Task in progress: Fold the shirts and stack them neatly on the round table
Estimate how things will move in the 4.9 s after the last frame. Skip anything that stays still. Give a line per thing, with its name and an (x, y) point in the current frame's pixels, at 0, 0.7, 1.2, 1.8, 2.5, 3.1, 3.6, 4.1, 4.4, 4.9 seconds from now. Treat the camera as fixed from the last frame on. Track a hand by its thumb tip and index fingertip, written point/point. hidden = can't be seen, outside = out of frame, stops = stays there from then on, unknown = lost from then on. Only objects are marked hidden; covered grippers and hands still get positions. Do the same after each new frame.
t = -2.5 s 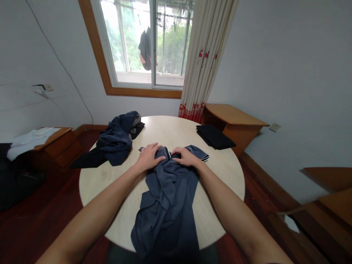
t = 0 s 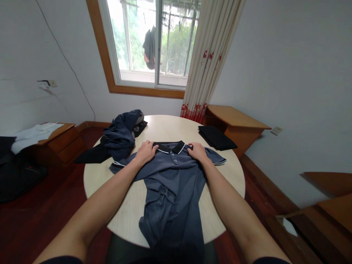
blue-gray polo shirt with black collar: (173, 189) (173, 188) (175, 180) (171, 170) (169, 169) (173, 166) (170, 159) (172, 158) (174, 157) (176, 159)
left hand: (157, 146)/(154, 143) (152, 146)/(153, 146) (146, 135)/(147, 134) (153, 129)/(148, 124) (141, 126)/(139, 125) (150, 121)/(150, 120) (163, 128)/(158, 126) (169, 140)/(168, 135) (166, 161)/(168, 154) (150, 185)/(156, 167)
right hand: (188, 149)/(188, 146) (195, 149)/(192, 147) (208, 139)/(205, 138) (192, 137)/(194, 134) (198, 141)/(200, 141) (192, 132)/(194, 131) (181, 130)/(186, 129) (182, 131)/(184, 130) (182, 147)/(186, 142) (197, 163)/(198, 155)

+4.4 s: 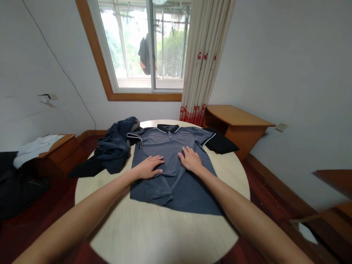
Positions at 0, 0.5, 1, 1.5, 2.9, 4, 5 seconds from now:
blue-gray polo shirt with black collar: (172, 166) (173, 169) (173, 172) (171, 176) (174, 187) (173, 175) (171, 177)
left hand: (162, 171)/(165, 163) (145, 200)/(152, 179) (130, 213)/(134, 209) (115, 247)/(120, 245) (160, 180)/(157, 168) (159, 142)/(156, 138) (143, 146)/(142, 146)
right hand: (180, 154)/(183, 148) (196, 171)/(197, 161) (198, 173)/(199, 163) (202, 179)/(202, 167) (203, 176)/(205, 167) (184, 140)/(187, 137) (186, 139)/(189, 137)

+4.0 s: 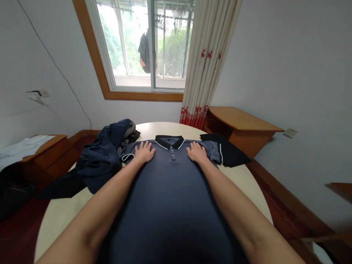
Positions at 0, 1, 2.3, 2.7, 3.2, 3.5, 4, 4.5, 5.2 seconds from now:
left hand: (156, 150)/(153, 144) (137, 155)/(136, 154) (140, 146)/(140, 142) (145, 160)/(141, 150) (127, 168)/(132, 163) (131, 167)/(137, 166) (149, 149)/(145, 144) (140, 145)/(139, 143) (138, 142)/(137, 143)
right hand: (186, 148)/(190, 143) (188, 147)/(191, 143) (158, 161)/(155, 155) (154, 162)/(151, 154) (153, 164)/(149, 156) (156, 161)/(154, 159) (156, 163)/(154, 157) stops

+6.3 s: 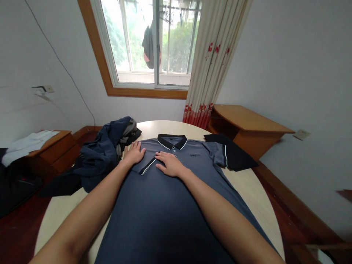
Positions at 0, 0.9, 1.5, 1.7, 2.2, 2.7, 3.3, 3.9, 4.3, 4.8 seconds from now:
blue-gray polo shirt with black collar: (174, 191) (171, 190) (172, 190) (172, 189) (172, 189) (170, 181) (169, 180) (172, 191) (173, 194) (173, 198)
left hand: (144, 148)/(140, 142) (160, 157)/(158, 149) (161, 157)/(159, 148) (162, 157)/(158, 149) (152, 152)/(147, 145) (152, 143)/(148, 137) (156, 142)/(155, 136) (154, 180)/(154, 169) (139, 195)/(139, 182) (123, 220)/(121, 198)
right hand: (156, 166)/(152, 158) (215, 149)/(217, 148) (203, 143)/(205, 146) (192, 147)/(195, 143) (189, 146)/(194, 141) (185, 140)/(190, 137) (173, 145)/(175, 140) (190, 172)/(190, 163) (209, 189)/(210, 176) (215, 196)/(214, 184)

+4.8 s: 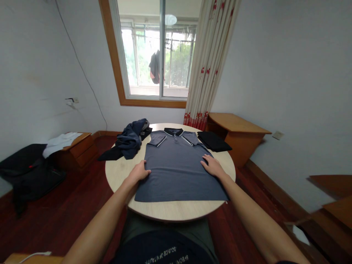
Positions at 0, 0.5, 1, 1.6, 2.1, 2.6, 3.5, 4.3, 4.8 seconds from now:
blue-gray polo shirt with black collar: (177, 163) (188, 164) (186, 165) (189, 157) (186, 163) (180, 157) (180, 156) (182, 157) (173, 158)
left hand: (149, 171)/(146, 163) (173, 162)/(175, 159) (153, 137)/(152, 139) unknown
right hand: (202, 162)/(202, 158) (171, 164)/(170, 163) (164, 170)/(165, 174) (177, 176)/(182, 177) (188, 188)/(184, 188) (180, 155)/(179, 155) (181, 155)/(181, 156) (206, 162)/(209, 160) (187, 160)/(186, 162)

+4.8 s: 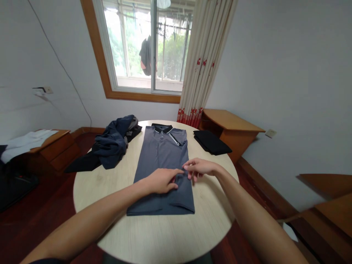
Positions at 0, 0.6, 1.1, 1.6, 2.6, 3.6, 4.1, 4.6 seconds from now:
blue-gray polo shirt with black collar: (165, 166) (165, 165) (163, 160) (161, 160) (163, 157) (163, 160) (163, 164) (160, 158)
left hand: (176, 188)/(183, 176) (175, 190)/(180, 189) (180, 188)/(178, 189) (174, 192)/(172, 191) (173, 180)/(178, 169) (140, 158)/(146, 157) (142, 172)/(152, 172) (147, 149)/(144, 154)
right hand: (183, 168)/(182, 170) (183, 136)/(183, 136) (174, 129)/(174, 129) (166, 133)/(169, 130) (169, 126)/(170, 125) (183, 162)/(177, 154) (182, 175)/(176, 174) (177, 151)/(181, 157)

